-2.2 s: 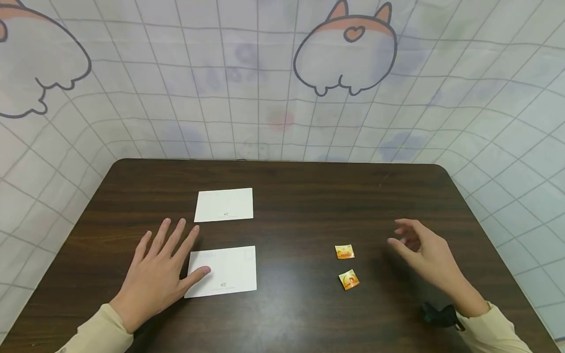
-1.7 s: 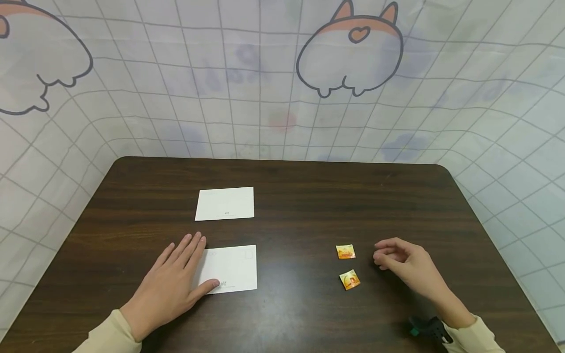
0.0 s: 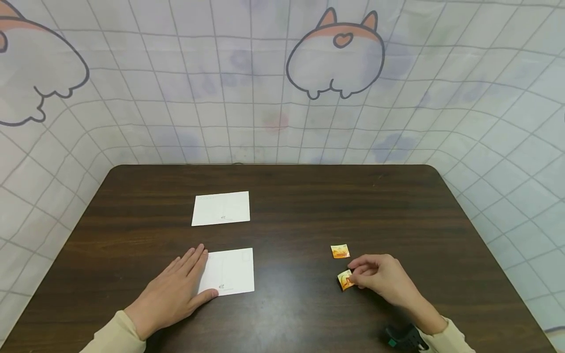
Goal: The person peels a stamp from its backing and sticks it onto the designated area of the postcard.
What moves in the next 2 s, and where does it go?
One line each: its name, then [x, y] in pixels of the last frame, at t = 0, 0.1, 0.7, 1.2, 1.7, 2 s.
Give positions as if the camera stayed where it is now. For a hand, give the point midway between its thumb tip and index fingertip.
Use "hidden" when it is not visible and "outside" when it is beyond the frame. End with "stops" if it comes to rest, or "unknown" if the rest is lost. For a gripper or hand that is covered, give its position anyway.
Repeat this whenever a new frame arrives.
yellow-orange postage stamp: [346, 279] [346, 280] [347, 273] [340, 265] [328, 257] [321, 258]
right hand: [346, 270] [346, 270] [345, 264] [339, 257] [328, 251] [321, 252]

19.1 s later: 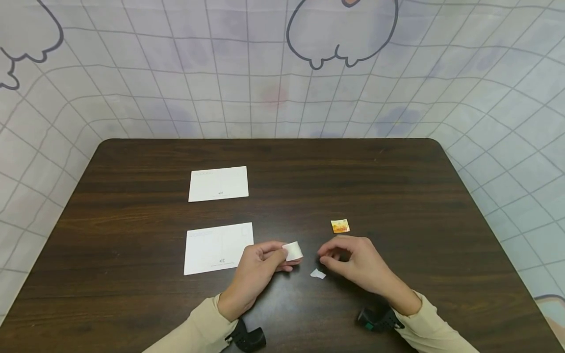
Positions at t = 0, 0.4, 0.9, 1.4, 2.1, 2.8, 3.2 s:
yellow-orange postage stamp: [292, 251] [297, 254] [301, 257] [300, 257] [301, 262] [301, 263] [297, 266]
left hand: [291, 247] [295, 248] [300, 250] [299, 251] [301, 254] [299, 252] [296, 255]
right hand: [318, 256] [313, 251] [308, 253] [309, 260] [310, 263] [310, 265] [305, 266]

